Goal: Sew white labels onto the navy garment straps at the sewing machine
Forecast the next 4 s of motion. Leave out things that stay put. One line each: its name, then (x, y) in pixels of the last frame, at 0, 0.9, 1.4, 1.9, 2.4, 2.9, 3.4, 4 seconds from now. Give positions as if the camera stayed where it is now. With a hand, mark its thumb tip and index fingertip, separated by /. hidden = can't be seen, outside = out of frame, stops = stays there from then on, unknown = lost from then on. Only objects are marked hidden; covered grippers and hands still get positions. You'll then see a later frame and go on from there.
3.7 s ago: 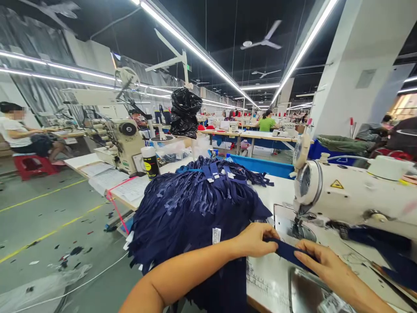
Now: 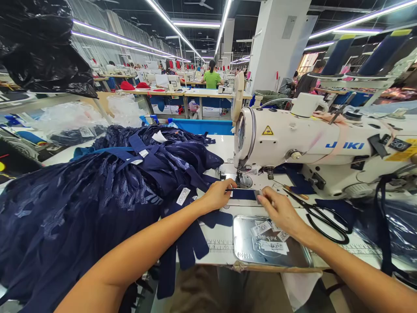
navy garment strap with white label: (242, 195) (232, 191) stops
right hand: (259, 196)/(264, 204) (243, 194)/(244, 200) (232, 189)/(228, 186) (232, 190)/(226, 187) (233, 188)/(227, 188) (233, 190)/(226, 189) stops

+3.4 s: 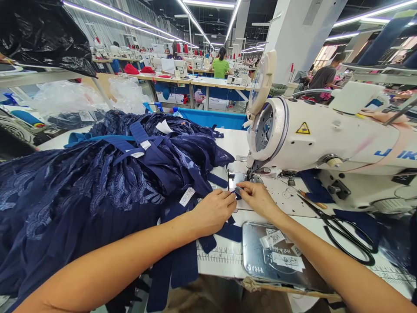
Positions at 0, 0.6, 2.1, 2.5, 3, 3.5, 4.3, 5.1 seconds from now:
navy garment strap with white label: (238, 193) (238, 194) (239, 194) (247, 190) (241, 187) (245, 200) (234, 201) (235, 200)
left hand: (228, 211)/(236, 206) (227, 211)/(236, 206) (228, 211)/(237, 206) (225, 200)/(233, 204) (234, 198)/(236, 199) (240, 215)/(237, 215) (231, 220)/(232, 219) (231, 221)/(232, 221)
right hand: (241, 191)/(233, 188) (242, 194)/(235, 188) (249, 198)/(240, 197) (295, 189)/(293, 186) (304, 203)/(290, 200) (265, 228)/(241, 211) (259, 227)/(236, 209) (262, 228)/(238, 210)

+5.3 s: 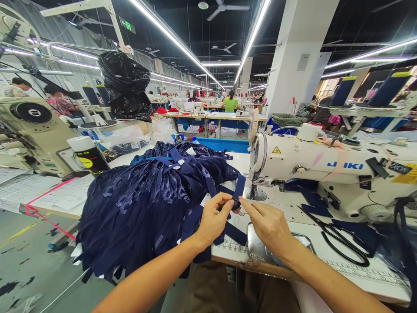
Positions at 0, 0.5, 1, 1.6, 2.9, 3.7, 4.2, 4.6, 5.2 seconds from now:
navy garment strap with white label: (238, 192) (237, 199) (245, 210) (254, 205) (247, 188) (263, 217) (261, 213) (262, 202) (264, 200)
thin pick tool with orange wooden handle: hidden hidden hidden (280, 199) (318, 213) stops
left hand: (235, 202)/(237, 204) (239, 202)/(238, 207) (239, 211)/(240, 217) (247, 206)/(246, 213) (238, 193)/(239, 199) (253, 219)/(253, 202) (248, 211)/(249, 212) (251, 199)/(254, 202) (253, 198)/(251, 201)
right hand: (254, 209)/(239, 200) (246, 208)/(238, 201) (257, 198)/(253, 201) (272, 198)/(265, 197) (274, 203)/(273, 201) (268, 219)/(272, 225) (268, 213)/(271, 221) (274, 204)/(273, 208) (274, 196)/(270, 199)

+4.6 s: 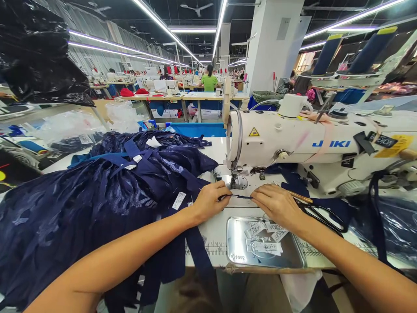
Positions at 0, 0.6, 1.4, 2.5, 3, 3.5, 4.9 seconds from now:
navy garment strap with white label: (241, 197) (244, 193) (236, 190) (233, 183) (232, 183) (232, 180) (220, 201)
right hand: (253, 198)/(253, 202) (254, 188)/(250, 190) (241, 196)/(234, 198) (247, 189)/(234, 187) (244, 189)/(234, 186) (244, 186)/(236, 181) (251, 188)/(255, 193)

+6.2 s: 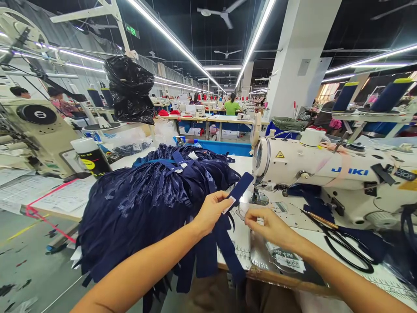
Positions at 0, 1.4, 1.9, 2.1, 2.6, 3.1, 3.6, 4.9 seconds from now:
navy garment strap with white label: (239, 190) (239, 194) (246, 194) (248, 195) (245, 225) (248, 223) (250, 228) (249, 230)
left hand: (237, 200)/(235, 203) (241, 207)/(239, 208) (240, 206)/(241, 211) (240, 208)/(243, 210) (232, 208)/(244, 206) (240, 214)/(238, 218) (241, 215)/(239, 223) (247, 225)/(243, 231)
right hand: (246, 219)/(251, 228) (248, 200)/(246, 204) (246, 198)/(249, 204) (249, 200)/(250, 205) (245, 219)/(246, 224) (247, 218)/(247, 222) (247, 219)/(248, 225) (251, 221)/(251, 229)

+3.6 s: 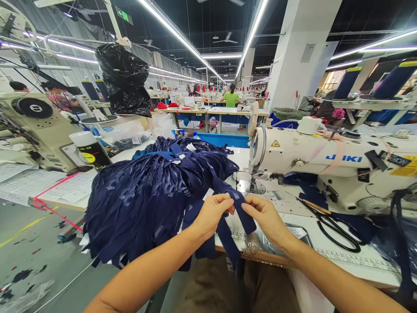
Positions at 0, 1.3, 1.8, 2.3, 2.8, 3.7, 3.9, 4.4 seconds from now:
navy garment strap with white label: (244, 213) (243, 216) (244, 219) (241, 219) (243, 221) (241, 224) (239, 224) (236, 215)
left hand: (236, 202)/(234, 209) (241, 210)/(238, 217) (241, 210)/(237, 217) (240, 211)/(237, 216) (242, 216)/(240, 213) (242, 214)/(241, 215) (239, 217)/(245, 217) (234, 206)/(230, 206)
right hand: (241, 205)/(243, 211) (246, 207)/(245, 215) (251, 206)/(246, 209) (257, 202)/(254, 208) (249, 206)/(245, 211) (247, 208)/(244, 215) (246, 208)/(245, 217) (254, 214)/(251, 221)

